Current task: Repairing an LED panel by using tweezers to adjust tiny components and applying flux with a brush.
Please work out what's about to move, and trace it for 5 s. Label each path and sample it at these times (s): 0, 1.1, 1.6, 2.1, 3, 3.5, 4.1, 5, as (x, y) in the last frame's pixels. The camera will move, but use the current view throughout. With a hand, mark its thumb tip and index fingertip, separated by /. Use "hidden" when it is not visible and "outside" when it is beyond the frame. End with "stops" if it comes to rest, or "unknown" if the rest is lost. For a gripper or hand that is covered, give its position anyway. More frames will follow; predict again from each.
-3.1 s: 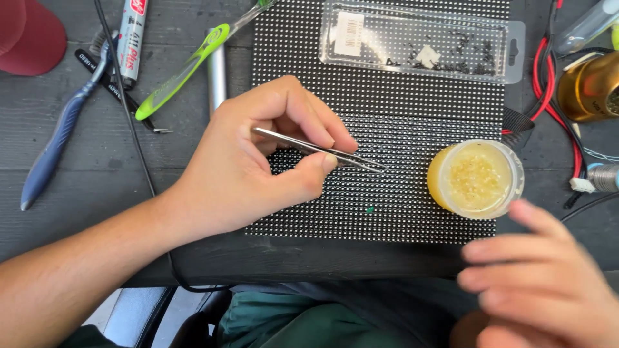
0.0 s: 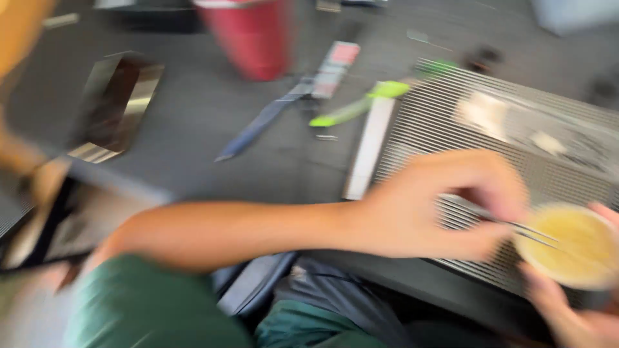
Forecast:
silver metal tweezers: (498, 221) (538, 234) (536, 236) (539, 232) (465, 200) (462, 202) (462, 194) (455, 170)
clear plastic jar of yellow flux: (569, 246) (558, 239) (555, 240) (552, 241) (589, 222) (581, 221) stops
left hand: (508, 229)/(518, 221) (531, 235)/(532, 239) (527, 237)/(530, 241) (528, 233)/(534, 234) (466, 207)/(472, 204) (462, 209)/(468, 205) (464, 203)/(472, 197) (460, 179)/(464, 172)
right hand: (528, 268)/(595, 209) (519, 263)/(610, 241) (520, 266)/(608, 240) (520, 264)/(608, 240) (563, 237)/outside (481, 317)/(491, 306) (474, 315)/(490, 299) (507, 317)/(494, 304)

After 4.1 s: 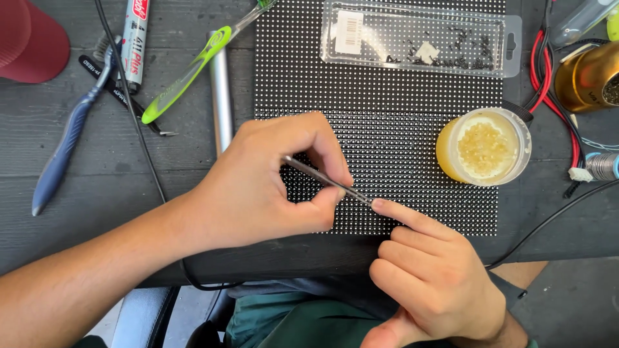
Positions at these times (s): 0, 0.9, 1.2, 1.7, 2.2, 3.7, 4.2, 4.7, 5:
silver metal tweezers: (328, 180) (308, 150) (308, 158) (307, 166) (304, 168) (334, 181) (331, 183) (321, 167) (317, 163)
left hand: (336, 189)/(338, 183) (321, 159)/(318, 152) (321, 166)/(317, 160) (321, 174)/(314, 168) (318, 175)/(310, 168) (344, 187)/(344, 184) (338, 185)/(339, 186) (334, 177)/(333, 169) (330, 174)/(329, 166)
right hand: outside/(401, 290) outside/(404, 299) outside/(401, 294) outside/(396, 290) (333, 331)/(392, 288) (384, 335)/(416, 296) (378, 337)/(407, 294) (426, 339)/(383, 305) (454, 325)/(404, 319)

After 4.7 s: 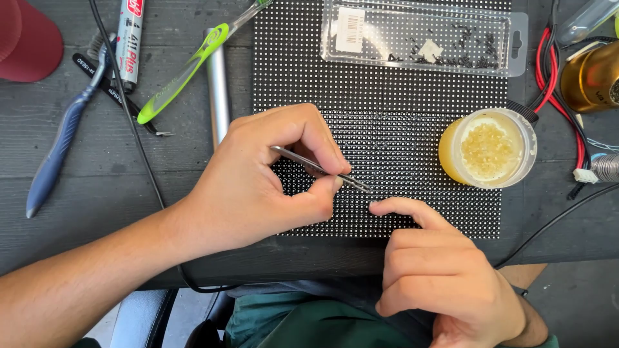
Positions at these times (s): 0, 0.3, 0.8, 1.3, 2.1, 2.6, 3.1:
silver metal tweezers: (321, 168) (316, 165) (328, 183) (332, 185) (331, 183) (328, 105) (360, 100)
clear plastic jar of yellow flux: (487, 148) (487, 148) (487, 148) (487, 148) (487, 148) (487, 148) (586, 150)
left hand: (334, 179)/(333, 171) (330, 176)/(329, 168) (336, 190)/(338, 188) (339, 193)/(341, 192) (338, 191)/(340, 189) (344, 110)/(333, 101) (353, 110)/(355, 105)
right hand: outside/(385, 312) (461, 338)/(407, 327) outside/(478, 293) (551, 341)/(505, 275) (571, 321)/(526, 259) (515, 227)/(606, 129) outside

